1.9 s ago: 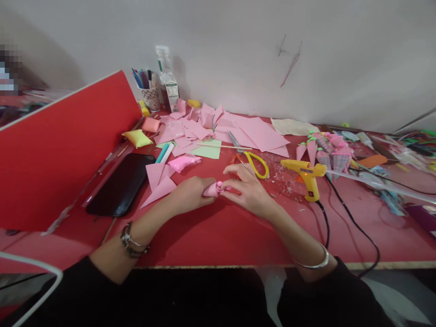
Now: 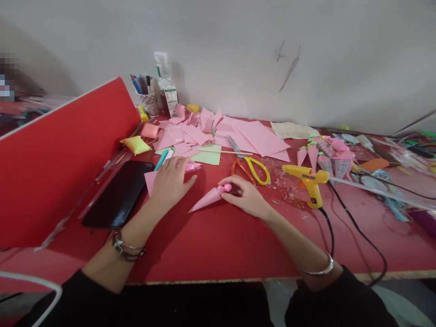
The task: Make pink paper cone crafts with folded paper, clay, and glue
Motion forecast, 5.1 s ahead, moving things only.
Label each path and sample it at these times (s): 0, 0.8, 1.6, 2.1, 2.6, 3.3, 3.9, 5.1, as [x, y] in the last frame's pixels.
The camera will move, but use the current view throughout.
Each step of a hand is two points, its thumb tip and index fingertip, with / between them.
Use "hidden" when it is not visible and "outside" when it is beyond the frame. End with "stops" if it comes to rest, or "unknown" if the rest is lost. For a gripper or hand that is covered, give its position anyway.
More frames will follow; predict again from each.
pink paper cone with clay top: [211, 197] [218, 209] stops
bright pink clay packet: [192, 166] [213, 182] [216, 185] [209, 180] [213, 184] [214, 187] [212, 185] [203, 182]
left hand: [194, 174]/[192, 163] [212, 185]/[216, 172] [215, 188]/[222, 176] [209, 182]/[214, 171] [213, 187]/[218, 176] [214, 188]/[218, 178] [213, 188]/[217, 178] [201, 183]/[203, 176]
right hand: [221, 195]/[219, 187] [229, 185]/[221, 178] [229, 186]/[226, 187] [249, 169]/[241, 175] [233, 179]/[236, 179] [235, 176]/[229, 170] [234, 176]/[235, 179] [236, 176]/[232, 170]

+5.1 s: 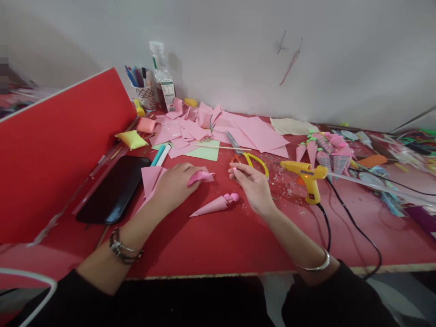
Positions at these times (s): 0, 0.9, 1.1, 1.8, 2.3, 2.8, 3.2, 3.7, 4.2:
pink paper cone with clay top: [216, 204] [215, 186] [213, 184] [210, 183] [208, 186] [189, 190] [192, 190] [206, 204] [220, 184]
left hand: [199, 179]/[201, 172] [220, 186]/[220, 183] [222, 188]/[219, 183] [219, 182]/[212, 200] [223, 196]/[208, 202] [207, 216]/[184, 214] [205, 216]/[187, 220] [207, 223]/[203, 237] [225, 192]/[218, 202]
right hand: [234, 171]/[230, 166] [242, 166]/[244, 165] [243, 166]/[243, 165] [236, 174]/[232, 168] [235, 175]/[234, 174] [234, 176]/[231, 172] [232, 179]/[227, 176] [227, 185]/[229, 186] [234, 174]/[237, 176]

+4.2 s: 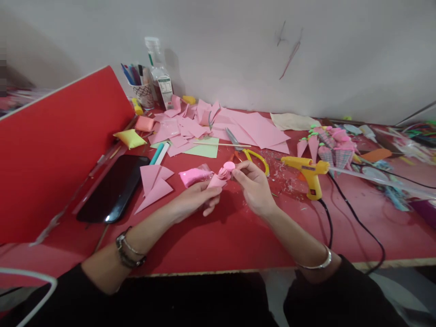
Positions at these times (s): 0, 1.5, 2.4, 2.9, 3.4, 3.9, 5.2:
pink paper cone with clay top: [218, 181] [213, 184] [213, 187] [213, 188] [213, 189] [217, 187] [224, 185]
left hand: [224, 189]/[217, 199] [216, 192]/[215, 184] [220, 195]/[220, 190] [220, 196]/[220, 190] [221, 196]/[221, 193] [222, 196]/[221, 198] [228, 204]/[226, 207]
right hand: [232, 171]/[236, 173] [225, 180]/[220, 180] [225, 184]/[223, 184] [224, 185]/[223, 186] [225, 185]/[223, 185] [223, 192]/[220, 169] [217, 193]/[209, 189]

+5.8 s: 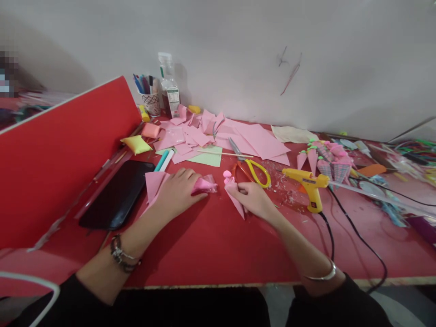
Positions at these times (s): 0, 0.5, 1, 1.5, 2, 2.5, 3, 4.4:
bright pink clay packet: [203, 185] [212, 188] [210, 185] [204, 177] [199, 173] stops
left hand: [207, 191]/[197, 183] [217, 193]/[208, 182] [210, 188]/[205, 181] [200, 184]/[202, 171] [214, 193]/[217, 192] [219, 201]/[218, 209] [114, 194]/[112, 179] [201, 198]/[202, 203]
right hand: [227, 188]/[241, 200] [227, 192]/[222, 189] [239, 179]/[232, 177] [238, 180]/[241, 181] [238, 180]/[236, 184] [230, 188]/[224, 192] stops

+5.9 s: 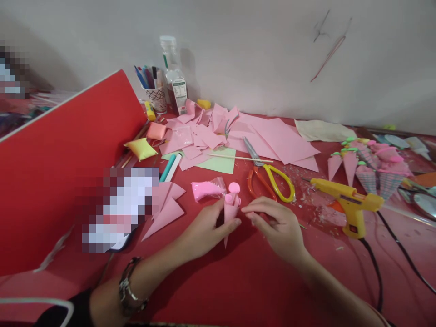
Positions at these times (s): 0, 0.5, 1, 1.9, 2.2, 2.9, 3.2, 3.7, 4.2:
left hand: [239, 220]/[236, 220] [240, 223]/[241, 217] [243, 226]/[239, 227] [244, 226]/[244, 226] [244, 228]/[243, 223] [246, 226]/[242, 228] [247, 227]/[242, 230] stops

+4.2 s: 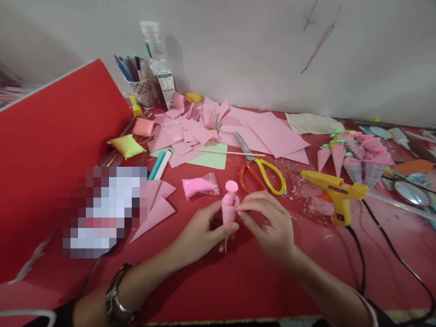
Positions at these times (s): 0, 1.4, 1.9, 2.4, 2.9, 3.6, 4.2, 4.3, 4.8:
pink paper cone with clay top: [229, 210] [194, 176] [190, 175] [190, 175] [190, 174] [194, 178] [194, 181] [194, 182] [204, 185]
bright pink clay packet: [200, 186] [208, 186] [204, 184] [208, 183] [205, 185] [210, 185] stops
left hand: [239, 223]/[235, 223] [200, 183]/[204, 191] [198, 180]/[201, 189] [197, 181]/[202, 191] [197, 182]/[202, 190] [199, 186]/[203, 186] [204, 190]/[205, 197] [207, 190]/[207, 196] [210, 191]/[215, 206]
right hand: [241, 210]/[238, 213] [214, 196]/[210, 193] [211, 187]/[207, 187] [219, 184]/[209, 184] [211, 190]/[207, 188] [229, 165]/[226, 164] [228, 169]/[223, 166] stops

